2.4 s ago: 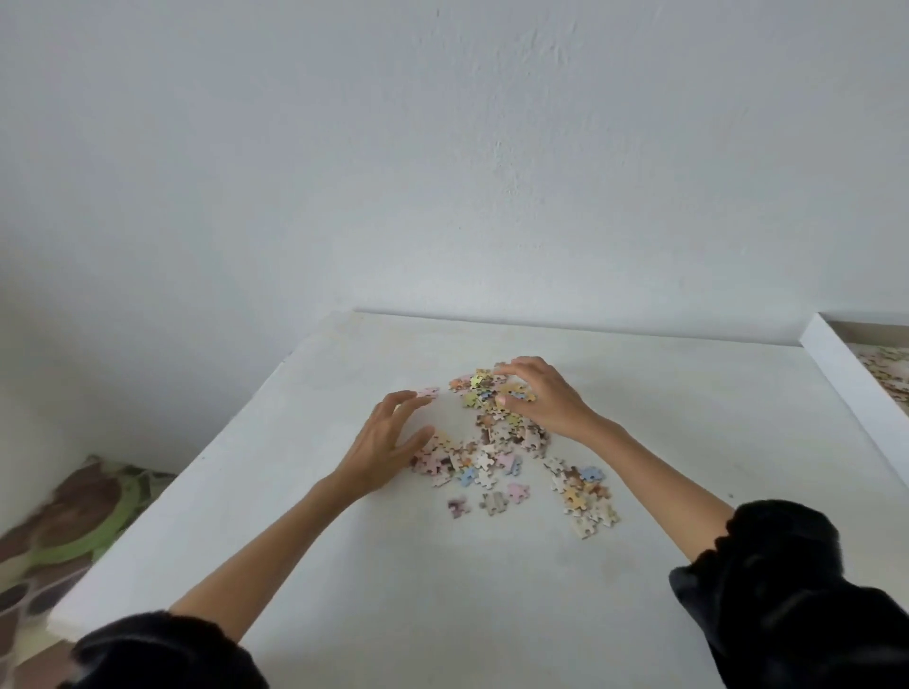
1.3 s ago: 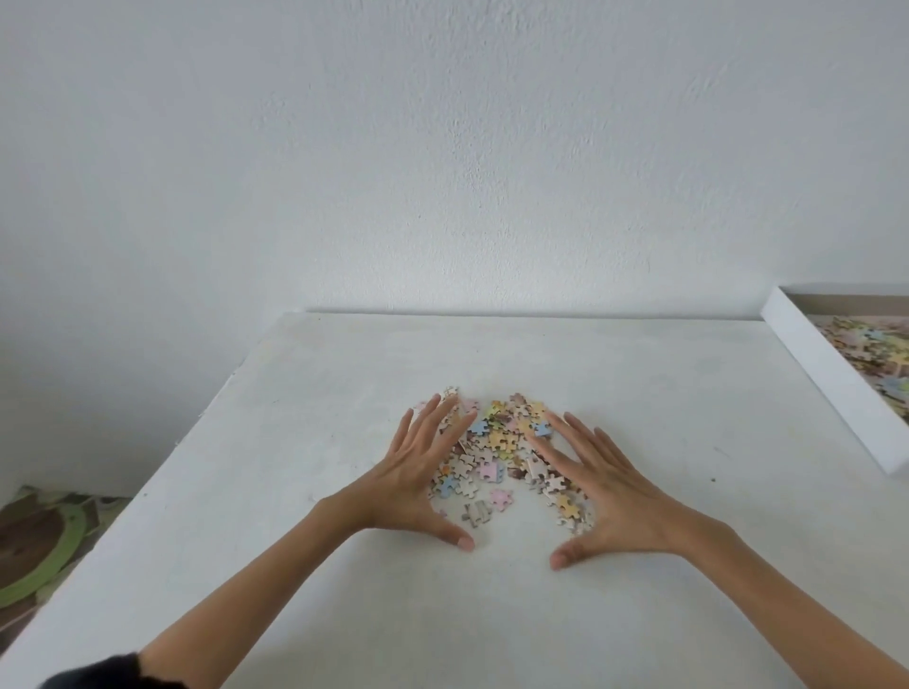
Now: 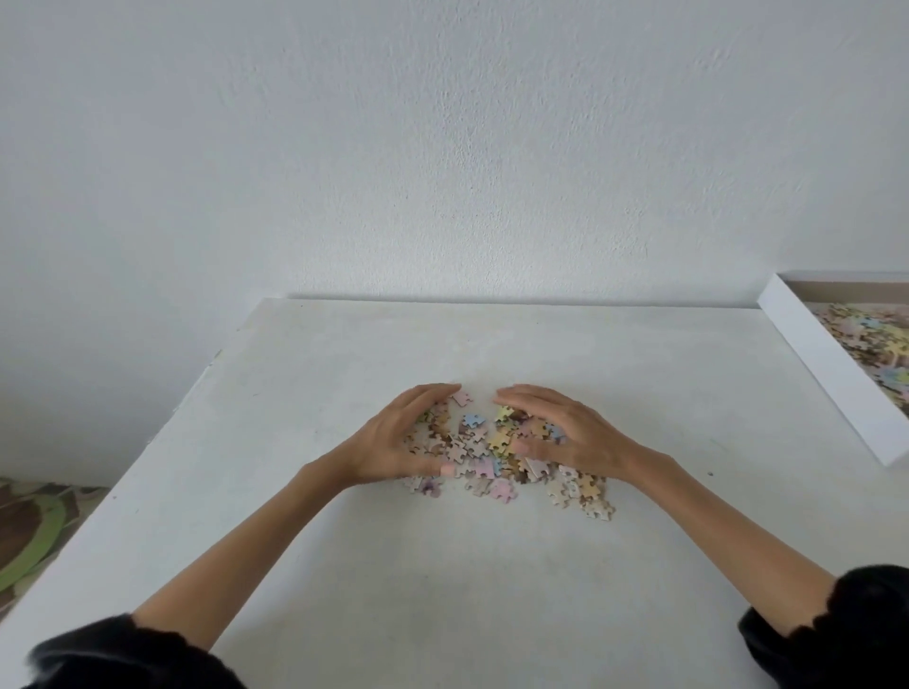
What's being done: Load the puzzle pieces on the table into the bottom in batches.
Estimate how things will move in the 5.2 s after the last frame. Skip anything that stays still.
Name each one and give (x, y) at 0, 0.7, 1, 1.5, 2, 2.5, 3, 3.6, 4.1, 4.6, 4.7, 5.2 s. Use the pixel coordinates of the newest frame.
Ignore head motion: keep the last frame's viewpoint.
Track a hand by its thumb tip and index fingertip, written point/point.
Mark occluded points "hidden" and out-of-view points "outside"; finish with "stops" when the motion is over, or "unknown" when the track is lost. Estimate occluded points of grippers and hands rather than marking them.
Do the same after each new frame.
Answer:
first handful of puzzle pieces: (452, 440) (458, 456) (454, 454) (445, 429) (516, 392) (763, 336) outside outside hidden hidden hidden hidden
second handful of puzzle pieces: (525, 438) (526, 447) (523, 445) (544, 412) (617, 365) (867, 298) outside outside hidden hidden hidden hidden
left hand: (460, 462)/(460, 383) (482, 476)/(484, 436) (478, 466)/(471, 449) (468, 432)/(482, 420) (554, 395)/(567, 383) (805, 345)/(827, 340) outside outside outside (712, 439)/(717, 439) (636, 447)/(636, 447) (461, 504)/(420, 421)
right hand: (512, 441)/(489, 392) (502, 463)/(498, 428) (507, 456)/(501, 427) (524, 416)/(518, 402) (596, 368)/(590, 355) (841, 301)/(835, 282) outside outside (892, 298)/(876, 296) (687, 339)/(674, 341) (639, 360)/(627, 364) (535, 529)/(531, 416)

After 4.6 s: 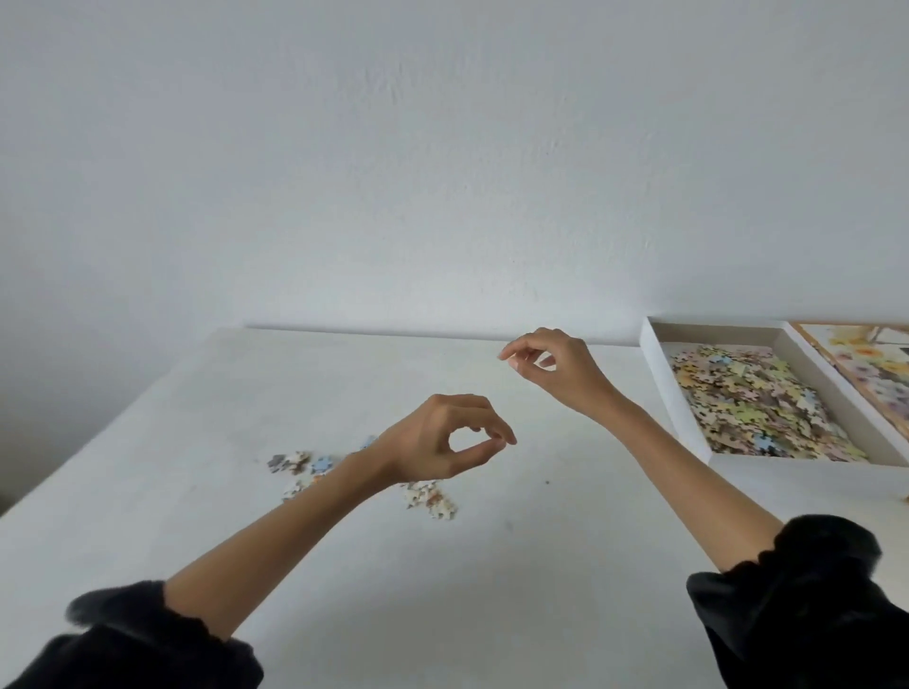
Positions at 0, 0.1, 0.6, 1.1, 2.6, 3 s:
third handful of puzzle pieces: hidden hidden (311, 474) (340, 460) (353, 437) (445, 393)
fourth handful of puzzle pieces: hidden hidden (405, 476) (386, 464) (415, 429) (512, 387)
left hand: (501, 439)/(510, 440) (444, 445)/(453, 447) (314, 492)/(309, 428) (339, 475)/(355, 424) (362, 439)/(359, 435) (456, 397)/(449, 392)
right hand: (511, 362)/(499, 363) (474, 379)/(464, 382) (374, 517)/(394, 425) (359, 480)/(367, 432) (393, 432)/(397, 433) (486, 392)/(489, 393)

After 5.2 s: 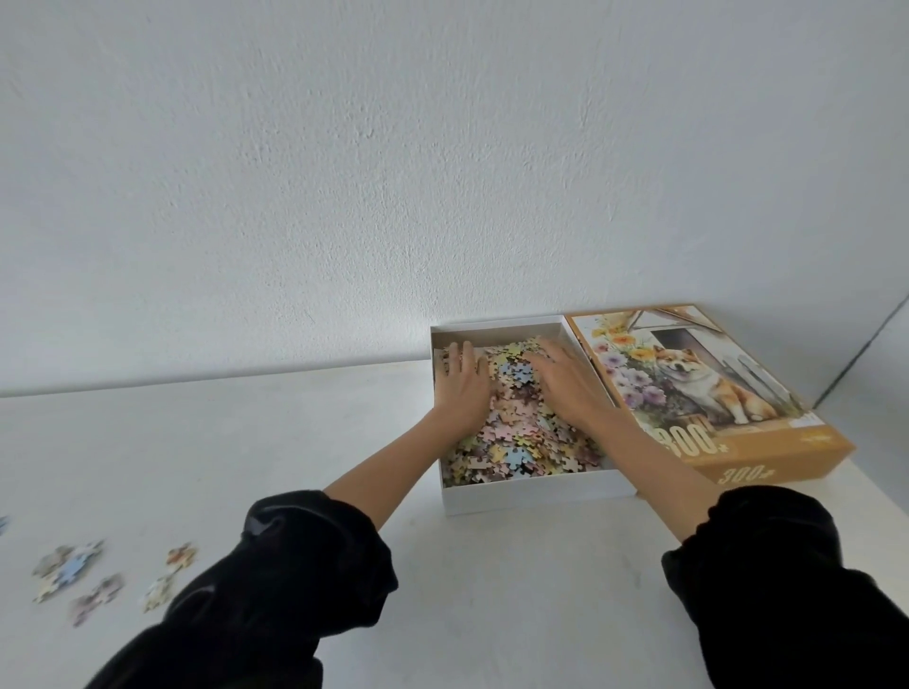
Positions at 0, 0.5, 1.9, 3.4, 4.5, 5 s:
fifth handful of puzzle pieces: hidden hidden hidden (16, 568) outside outside
sixth handful of puzzle pieces: (170, 574) (170, 574) hidden (175, 586) (185, 588) (161, 576)
left hand: (491, 386)/(484, 350) (515, 448)/(499, 384) (95, 546)/(117, 513) (43, 551)/(59, 546) (31, 596)/(40, 574) (32, 605)/(29, 594)
right hand: (546, 371)/(528, 347) (545, 414)/(522, 385) (133, 543)/(126, 510) (164, 560)/(171, 563) (158, 599)/(157, 602) (150, 553)/(113, 560)

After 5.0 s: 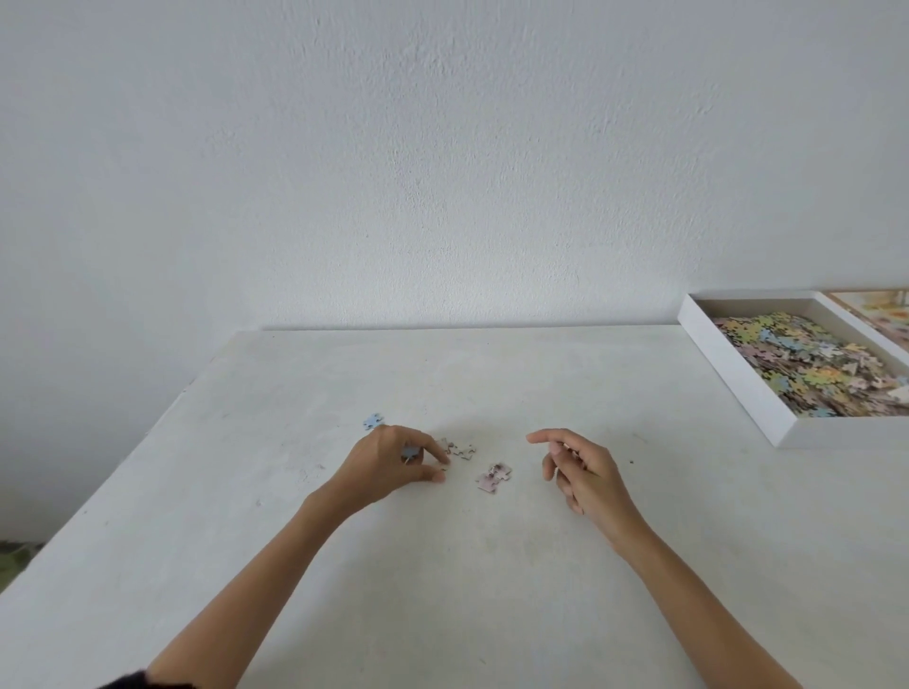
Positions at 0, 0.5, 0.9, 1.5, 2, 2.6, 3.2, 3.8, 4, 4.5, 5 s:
fifth handful of puzzle pieces: (412, 453) (420, 453) (416, 451) (412, 449) (420, 434) (394, 429) (369, 425) (362, 440) (354, 441) (335, 443) (338, 453)
sixth handful of puzzle pieces: (564, 460) (553, 462) (514, 469) (544, 454) (519, 480) (496, 469) (510, 463) (491, 454) (486, 453) (495, 444) (478, 448)
left hand: (449, 474)/(447, 465) (439, 446)/(449, 443) (433, 429)/(412, 457) (447, 445)/(447, 425) (448, 454)/(434, 448) (380, 434)/(398, 455) (373, 416)/(367, 403) (356, 415)/(372, 411) (333, 414)/(360, 422) (373, 457)/(367, 444) (332, 428)/(336, 432)
right hand: (551, 441)/(527, 442) (541, 456)/(514, 457) (499, 468)/(490, 455) (546, 456)/(517, 454) (476, 493)/(479, 468) (494, 464)/(503, 473) (482, 413)/(505, 450) (452, 456)/(459, 424) (454, 452)/(461, 438) (478, 435)/(463, 417) (428, 430)/(441, 458)

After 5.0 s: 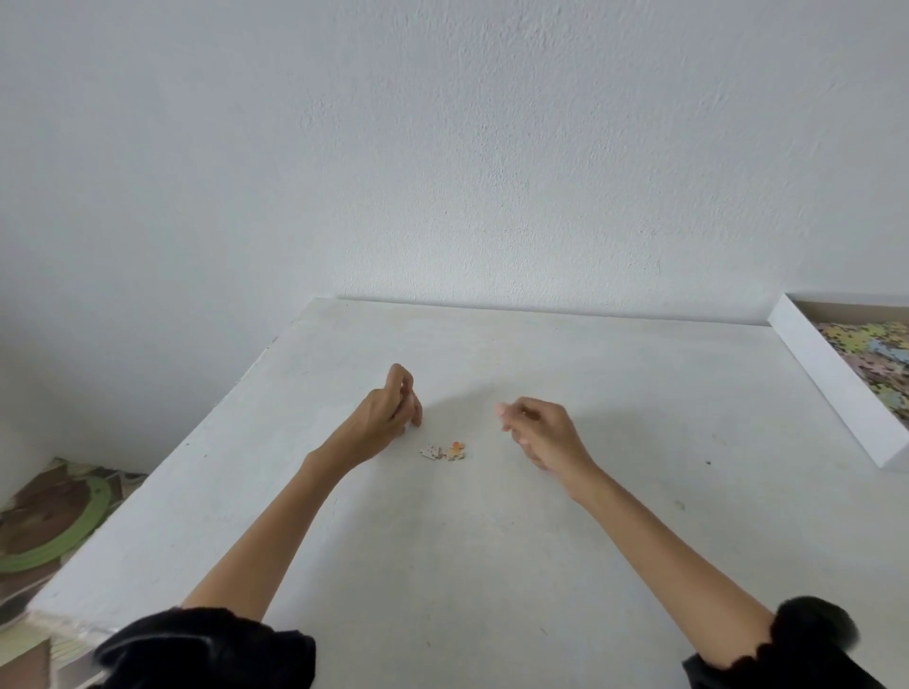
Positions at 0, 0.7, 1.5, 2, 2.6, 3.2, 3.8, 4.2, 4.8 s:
fifth handful of puzzle pieces: (409, 418) (413, 433) (413, 420) (404, 425) (647, 389) outside hidden hidden hidden
sixth handful of puzzle pieces: (547, 429) (522, 433) (560, 438) (575, 447) (771, 382) outside hidden hidden hidden
left hand: (405, 395)/(409, 399) (450, 461)/(447, 439) (428, 461)/(423, 455) (427, 458)/(413, 453) (683, 394)/(680, 408) outside outside/(877, 346) (896, 351)/(863, 323) (840, 352)/(807, 337)
right hand: (499, 405)/(511, 434) (515, 415)/(501, 405) (554, 424)/(527, 417) (571, 432)/(545, 432) (750, 380)/(731, 376) outside outside/(898, 338) outside/(893, 326) outside

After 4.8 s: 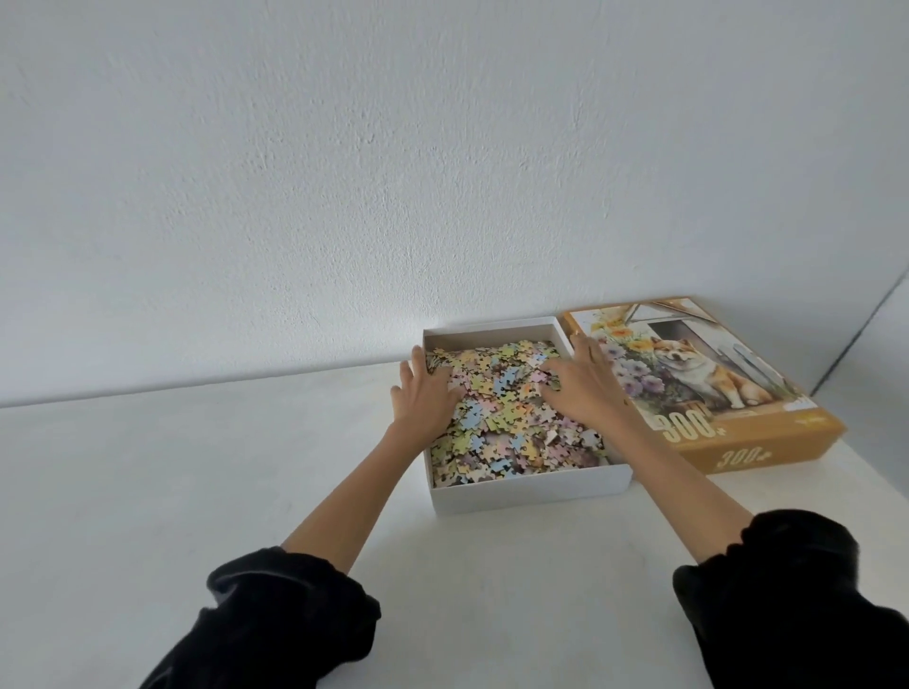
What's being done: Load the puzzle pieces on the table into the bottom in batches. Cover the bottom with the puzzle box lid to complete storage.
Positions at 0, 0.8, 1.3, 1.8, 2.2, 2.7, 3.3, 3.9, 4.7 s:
white puzzle box bottom: (511, 416) (355, 521) (239, 655) stops
orange puzzle box lid with dog picture: (693, 378) (693, 378) (693, 378) (693, 378) (693, 378) (693, 378) (673, 380) (580, 355) (223, 576)
left hand: (461, 383)/(447, 369) (276, 457)/(293, 434) (151, 598)/(173, 544) (216, 616)/(236, 543) (224, 542)/(245, 513) (495, 386)/(493, 382) (659, 396)/(606, 357) (537, 370)/(502, 331) (71, 661)/(90, 564)
right hand: (543, 383)/(545, 363) (387, 460)/(386, 426) (275, 594)/(281, 541) (261, 598)/(255, 545) (286, 552)/(289, 503) (576, 399)/(567, 379) (741, 379)/(741, 360) (632, 357)/(640, 324) (183, 670)/(220, 580)

